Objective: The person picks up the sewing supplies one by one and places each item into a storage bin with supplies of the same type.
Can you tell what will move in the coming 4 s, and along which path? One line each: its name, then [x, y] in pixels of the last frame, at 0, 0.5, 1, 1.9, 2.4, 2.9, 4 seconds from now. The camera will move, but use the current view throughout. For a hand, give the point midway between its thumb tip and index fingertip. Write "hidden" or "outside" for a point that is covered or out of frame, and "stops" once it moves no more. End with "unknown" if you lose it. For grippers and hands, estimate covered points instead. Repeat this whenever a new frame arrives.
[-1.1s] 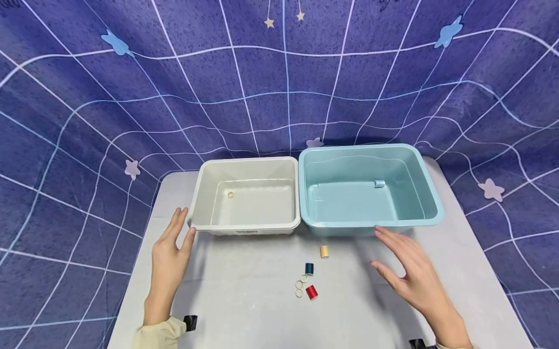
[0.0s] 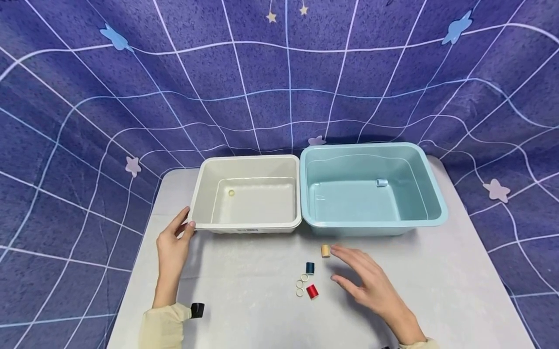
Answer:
right hand: [326, 264] [307, 274] [298, 278] stops

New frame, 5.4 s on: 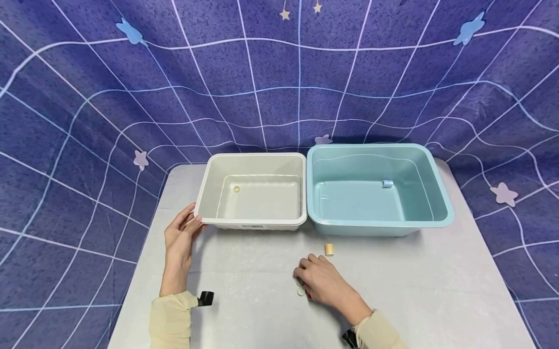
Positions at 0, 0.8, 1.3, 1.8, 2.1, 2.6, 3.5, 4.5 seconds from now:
small metal thimble ring: [299, 281] [294, 275] [283, 268] [269, 260] [259, 249] [246, 224] [237, 188] [242, 182]
right hand: [295, 281] [287, 276] [277, 269] [264, 261] [254, 250] [241, 227] [233, 189] [238, 184]

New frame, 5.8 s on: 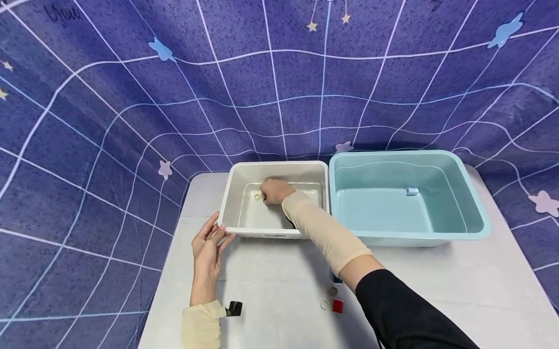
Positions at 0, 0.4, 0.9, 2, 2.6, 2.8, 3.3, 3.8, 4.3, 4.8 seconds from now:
right hand: [261, 201] [260, 201] [253, 195] [250, 203] [255, 239] [260, 256] [289, 289] [308, 303] [314, 303] [314, 299]

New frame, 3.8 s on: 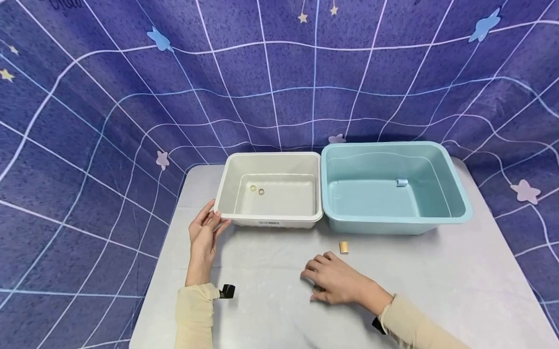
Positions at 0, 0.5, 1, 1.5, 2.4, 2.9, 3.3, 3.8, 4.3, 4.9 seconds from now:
small metal thimble ring: hidden hidden hidden [304, 274] [286, 252] [277, 235] [271, 222] [265, 205] [262, 192] [253, 181]
right hand: [300, 288] [306, 288] [305, 285] [298, 274] [277, 258] [267, 240] [262, 226] [254, 208] [251, 193] [243, 183]

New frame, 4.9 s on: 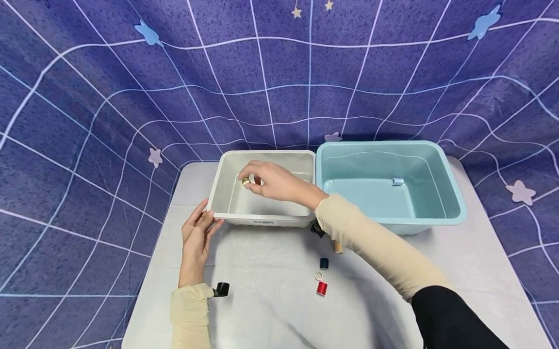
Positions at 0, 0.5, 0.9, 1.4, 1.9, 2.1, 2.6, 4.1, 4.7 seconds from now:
small metal thimble ring: [246, 181] [242, 176] [243, 175] [248, 177] [254, 176] [256, 178] [258, 182] hidden [264, 187]
right hand: [236, 183] [232, 177] [234, 175] [240, 178] [245, 179] [249, 180] [254, 185] [255, 184] [253, 178]

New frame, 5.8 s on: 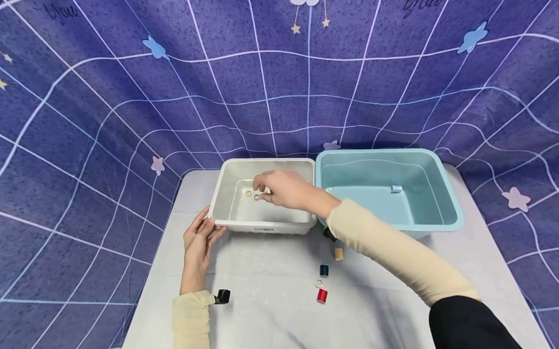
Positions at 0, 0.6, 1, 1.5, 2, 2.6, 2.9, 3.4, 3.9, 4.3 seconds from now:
small metal thimble ring: [319, 283] [319, 283] [319, 283] [319, 283] [319, 283] [319, 283] [318, 283] [316, 281] [308, 279] [302, 274]
right hand: [252, 195] [266, 229] [279, 254] [292, 266] [305, 276] [309, 279] [310, 281] [310, 282] [301, 280] [295, 276]

